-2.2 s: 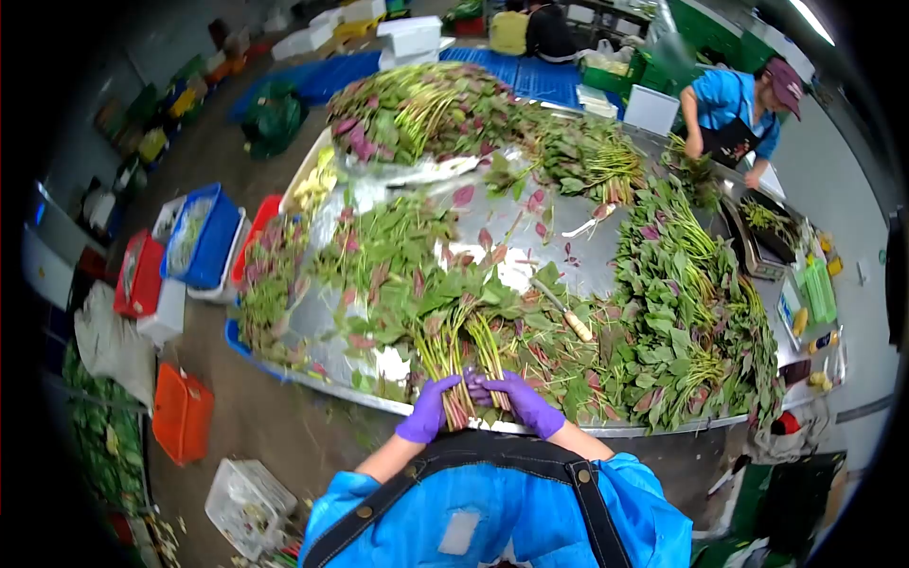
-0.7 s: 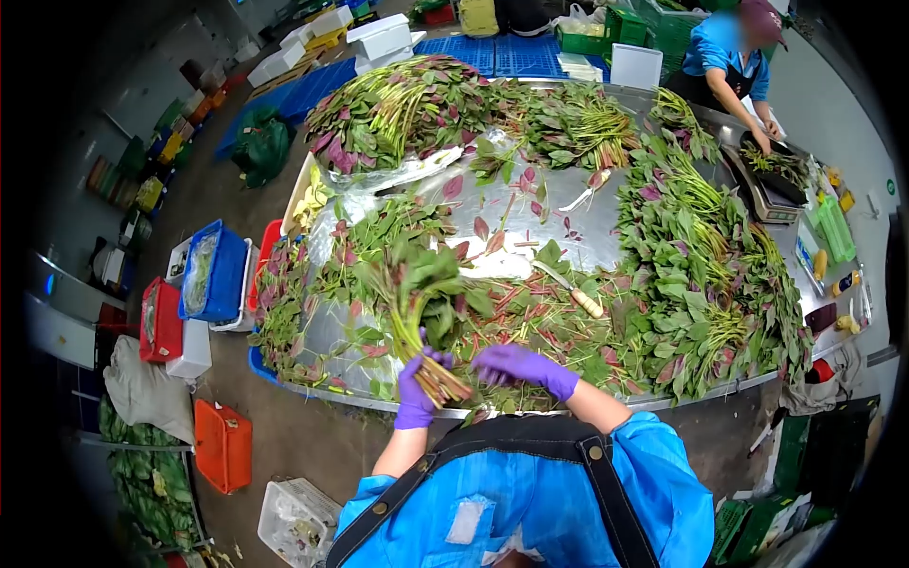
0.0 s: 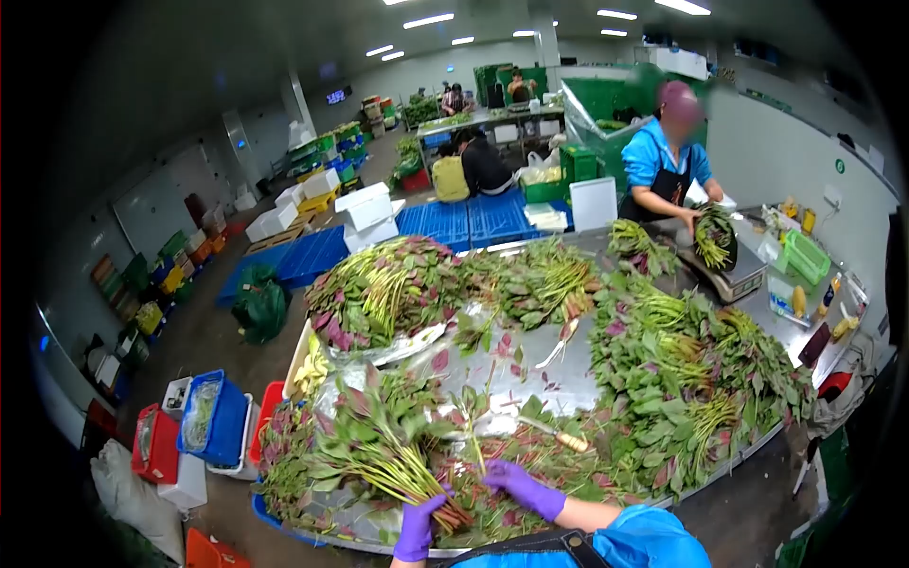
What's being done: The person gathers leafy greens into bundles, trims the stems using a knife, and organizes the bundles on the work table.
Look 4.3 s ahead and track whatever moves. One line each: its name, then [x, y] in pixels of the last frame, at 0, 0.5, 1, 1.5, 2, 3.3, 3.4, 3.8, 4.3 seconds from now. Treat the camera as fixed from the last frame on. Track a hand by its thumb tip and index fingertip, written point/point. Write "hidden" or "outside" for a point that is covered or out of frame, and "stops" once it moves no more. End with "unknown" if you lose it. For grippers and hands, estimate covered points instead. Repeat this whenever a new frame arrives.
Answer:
bunch of leafy amaranth greens: [391, 457] [461, 488] [480, 494] [480, 490] [478, 490] [483, 481] [480, 475] [476, 481] [475, 472]
left hand: [442, 499]/[435, 483] [493, 521]/[501, 513] [502, 527]/[512, 518] [508, 529]/[520, 523] [511, 529]/[521, 524] [528, 532]/[532, 522] stops
right hand: [483, 480]/[478, 468] [491, 513]/[496, 500] [490, 519]/[509, 527] [492, 516]/[521, 529] [488, 520]/[520, 530] [493, 523]/[488, 525] [492, 525]/[483, 520] stops

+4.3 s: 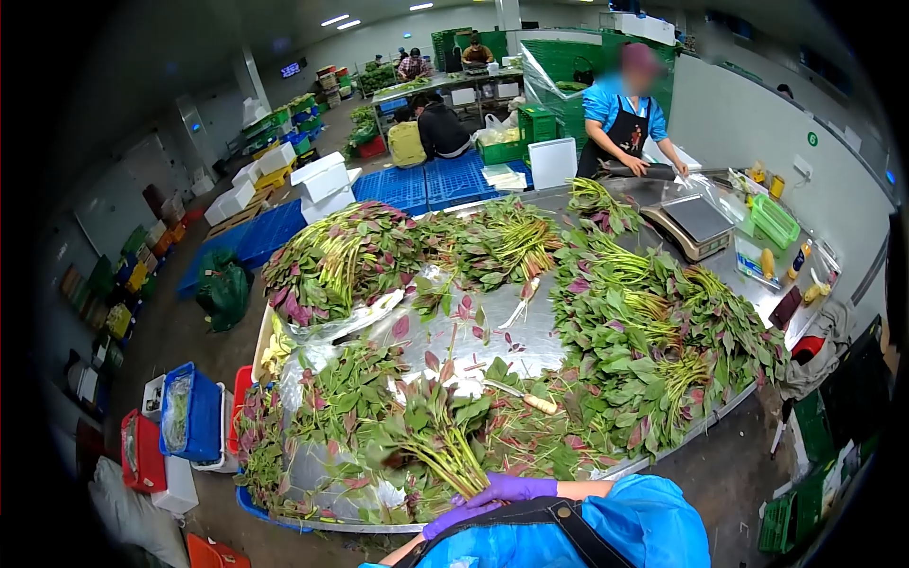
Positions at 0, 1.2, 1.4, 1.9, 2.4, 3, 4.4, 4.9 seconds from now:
bunch of leafy amaranth greens: [443, 442] [496, 494] [493, 479] [472, 465] [487, 476] [489, 475] [496, 464] [475, 470]
left hand: [502, 498]/[506, 489] [467, 533]/[477, 496] [471, 523]/[471, 495] [466, 515]/[463, 491] [463, 516]/[464, 492] [466, 521]/[468, 494] [475, 511]/[476, 483] [457, 519]/[472, 487]
right hand: [468, 503]/[454, 496] [547, 486]/[532, 485] [515, 460]/[493, 445] [458, 497]/[456, 481] [485, 458]/[479, 440] [522, 432]/[516, 419] [529, 492]/[520, 487] [545, 457]/[539, 451]

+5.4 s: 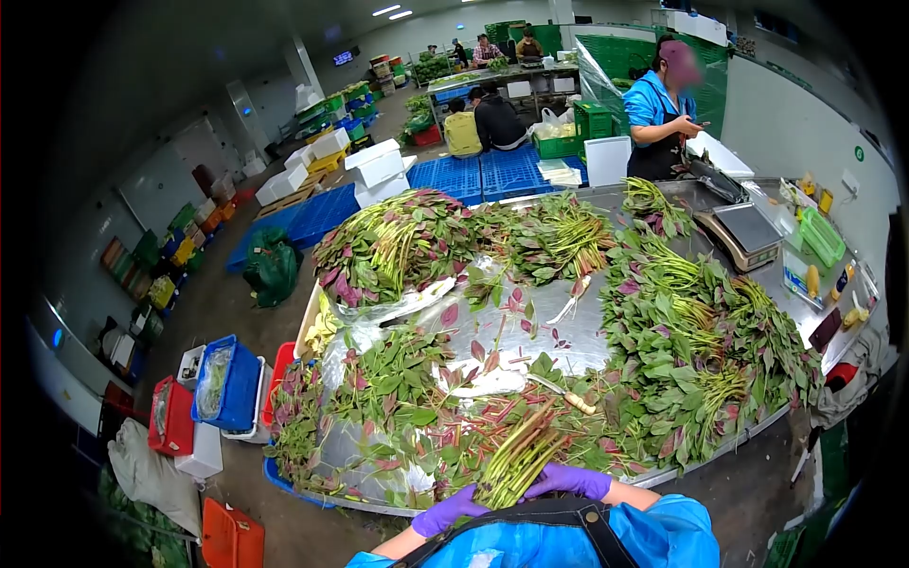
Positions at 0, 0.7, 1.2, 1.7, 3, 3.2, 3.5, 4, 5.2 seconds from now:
bunch of leafy amaranth greens: [516, 466] [520, 463] [520, 463] [520, 461] [521, 457] [520, 459] [524, 459] [530, 493] [480, 421]
left hand: [495, 513]/[505, 484] [496, 511]/[505, 483] [496, 507]/[503, 483] [498, 507]/[505, 482] [502, 509]/[505, 487] [499, 511]/[500, 485] [501, 510]/[509, 483] [506, 517]/[528, 496] [495, 442]/[510, 438]
right hand: [524, 496]/[509, 487] [526, 480]/[516, 461] [530, 472]/[522, 457] [532, 469]/[524, 455] [533, 474]/[519, 456] [560, 433]/[552, 418] [579, 423]/[583, 394] [574, 504]/[536, 495] [508, 479]/[502, 484]

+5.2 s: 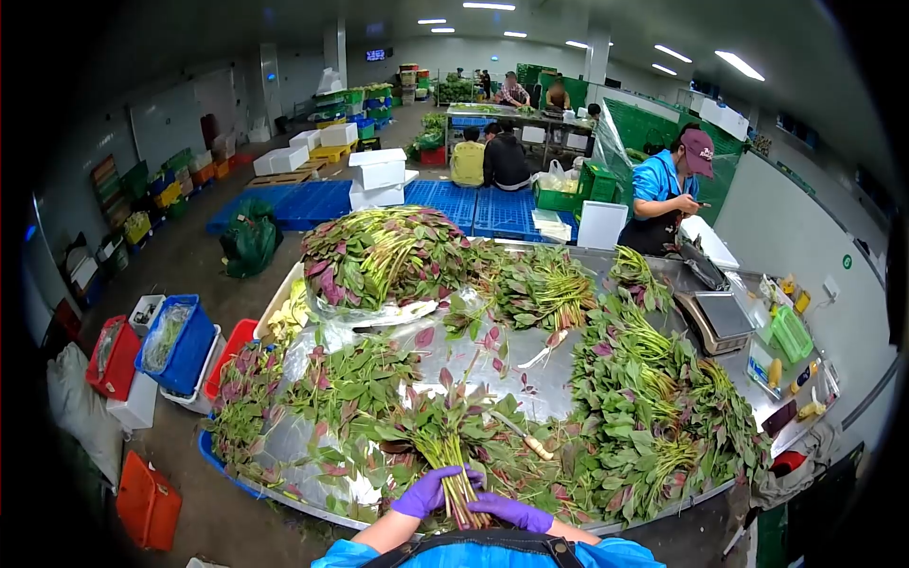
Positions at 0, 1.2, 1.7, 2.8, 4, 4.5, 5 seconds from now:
bunch of leafy amaranth greens: [446, 447] [429, 462] [436, 462] [429, 440] [434, 458] [436, 458] [421, 447]
left hand: [457, 470]/[471, 469] [454, 512]/[472, 503] [460, 509]/[470, 491] [469, 492]/[466, 470] [453, 502]/[467, 493] [454, 490]/[467, 488] [445, 476]/[451, 471]
right hand: [466, 507]/[456, 512] [449, 492]/[450, 478] [506, 488]/[502, 472] [468, 489]/[472, 456] [461, 508]/[454, 483] [465, 515]/[461, 504] [486, 510]/[488, 504]

